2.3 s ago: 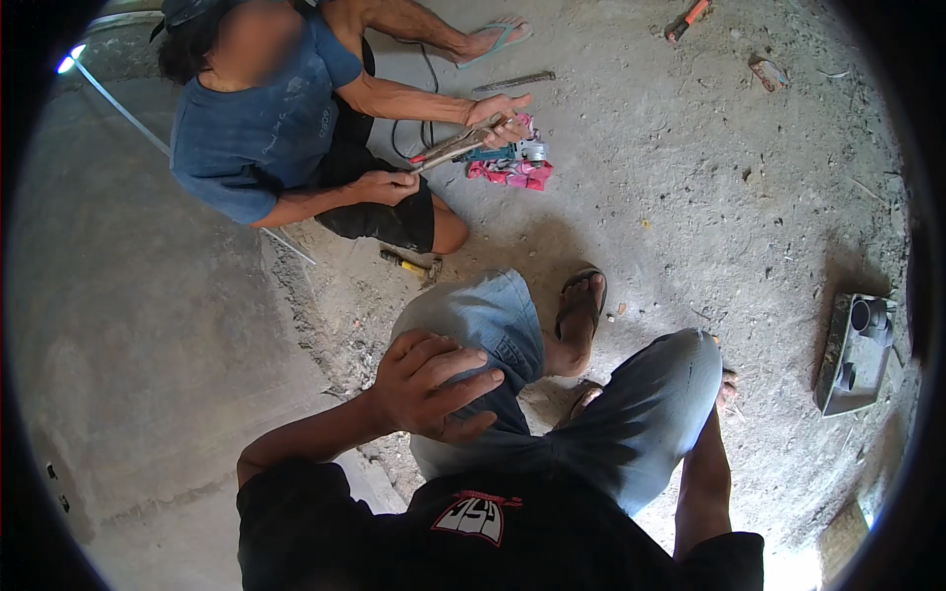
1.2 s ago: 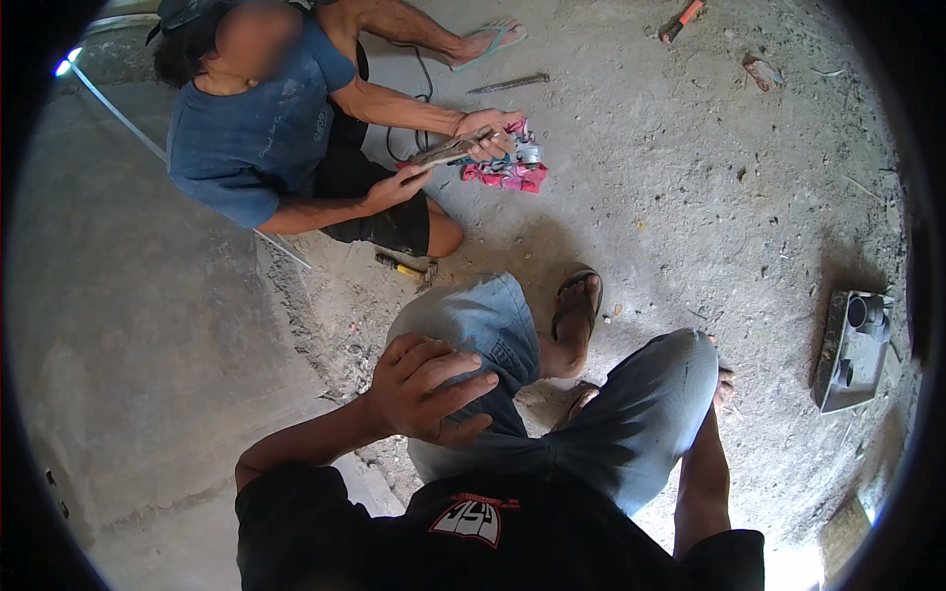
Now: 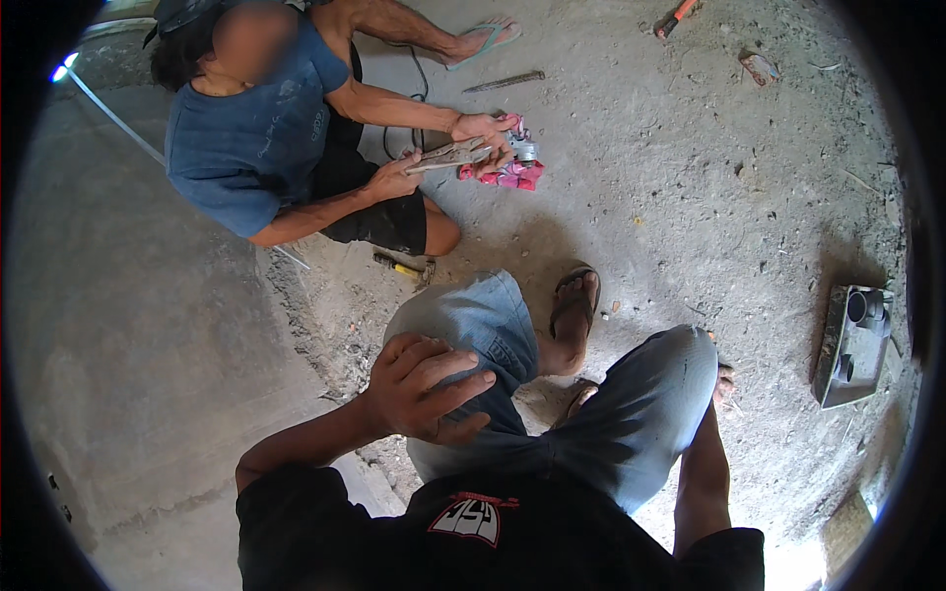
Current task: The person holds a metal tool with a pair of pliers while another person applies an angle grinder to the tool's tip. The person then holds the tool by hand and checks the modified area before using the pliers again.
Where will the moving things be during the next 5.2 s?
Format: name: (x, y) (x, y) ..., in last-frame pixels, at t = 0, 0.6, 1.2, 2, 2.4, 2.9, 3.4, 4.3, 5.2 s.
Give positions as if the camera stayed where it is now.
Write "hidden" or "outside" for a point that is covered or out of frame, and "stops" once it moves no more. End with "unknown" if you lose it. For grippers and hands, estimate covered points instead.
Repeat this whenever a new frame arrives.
metal locking pliers: (449, 155) (470, 162) (477, 164) (478, 162) (479, 161) (475, 157) (484, 151) stops
teal angle grinder: (507, 152) (497, 150) (511, 140) (525, 138) (532, 137) (534, 138) (537, 139) (540, 140) (547, 138)

